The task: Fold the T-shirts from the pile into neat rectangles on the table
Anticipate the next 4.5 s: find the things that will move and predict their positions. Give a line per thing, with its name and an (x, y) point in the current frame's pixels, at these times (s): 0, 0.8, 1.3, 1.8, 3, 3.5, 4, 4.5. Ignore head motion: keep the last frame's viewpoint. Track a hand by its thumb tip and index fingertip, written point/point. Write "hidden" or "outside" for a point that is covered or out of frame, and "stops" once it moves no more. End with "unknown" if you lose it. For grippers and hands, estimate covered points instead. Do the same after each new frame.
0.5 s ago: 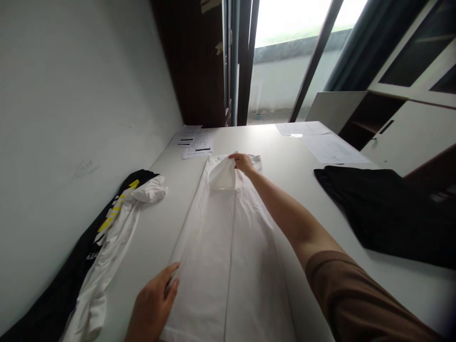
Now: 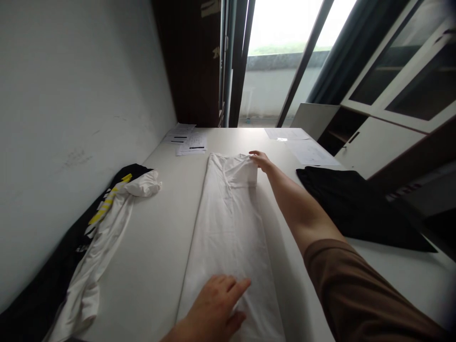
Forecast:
plain white T-shirt: (228, 233) (230, 228) (234, 228) (235, 224) (236, 223) (233, 222) stops
left hand: (239, 314)/(249, 282) (238, 217)/(241, 216) (253, 187)/(250, 181) (250, 184)/(249, 184) (247, 180)/(246, 184) (232, 178)/(231, 177) (234, 180)/(235, 174) (245, 185)/(241, 177)
right hand: (249, 158)/(249, 154) (253, 168)/(250, 165) (249, 169)/(249, 168) (255, 167)/(253, 165) (255, 164)/(253, 165) (245, 161)/(242, 160) (237, 173)/(237, 166) (247, 180)/(247, 173)

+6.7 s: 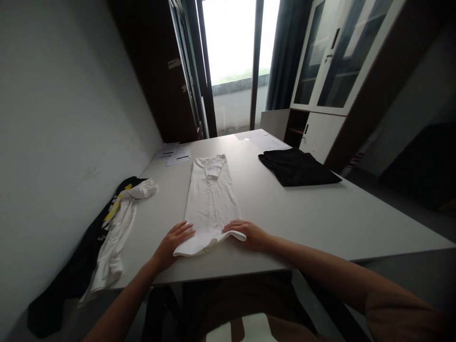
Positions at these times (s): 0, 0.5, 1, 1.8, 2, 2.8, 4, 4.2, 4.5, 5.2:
plain white T-shirt: (212, 198) (215, 207) (220, 217) (220, 204) (217, 198) stops
left hand: (191, 251)/(197, 233) (196, 263)/(206, 253) (191, 233)/(204, 231) (196, 178)/(207, 179) (193, 172)/(201, 169) unknown
right hand: (235, 240)/(222, 236) (249, 259)/(233, 258) unknown

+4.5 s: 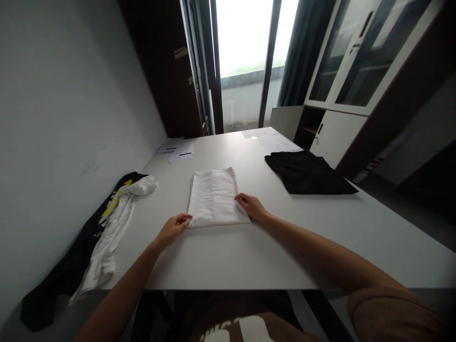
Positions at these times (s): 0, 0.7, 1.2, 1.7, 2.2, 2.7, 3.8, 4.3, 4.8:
left hand: (190, 223)/(193, 219) (189, 229)/(192, 229) (188, 223)/(190, 223) (196, 222)/(200, 222) (222, 216)/(226, 210) (205, 226)/(208, 212) (193, 222)/(195, 213) (212, 205)/(216, 197) (212, 203)/(213, 195)
right hand: (239, 201)/(236, 202) (242, 221)/(240, 222) (244, 226)/(241, 227) (228, 238)/(220, 226) (230, 255)/(217, 234) (233, 254)/(219, 235) (235, 231)/(235, 233) (234, 229)/(228, 215) (235, 222)/(230, 214)

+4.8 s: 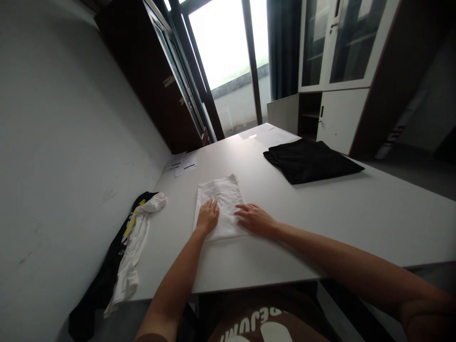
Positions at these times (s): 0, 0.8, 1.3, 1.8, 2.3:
left hand: (216, 207)/(217, 200) (221, 201)/(220, 194) (214, 195)/(213, 189) (208, 200)/(208, 193) (208, 200)/(208, 194)
right hand: (239, 221)/(233, 214) (222, 197)/(219, 194) (226, 199)/(224, 197) (227, 200)/(223, 196) (224, 199)/(220, 193)

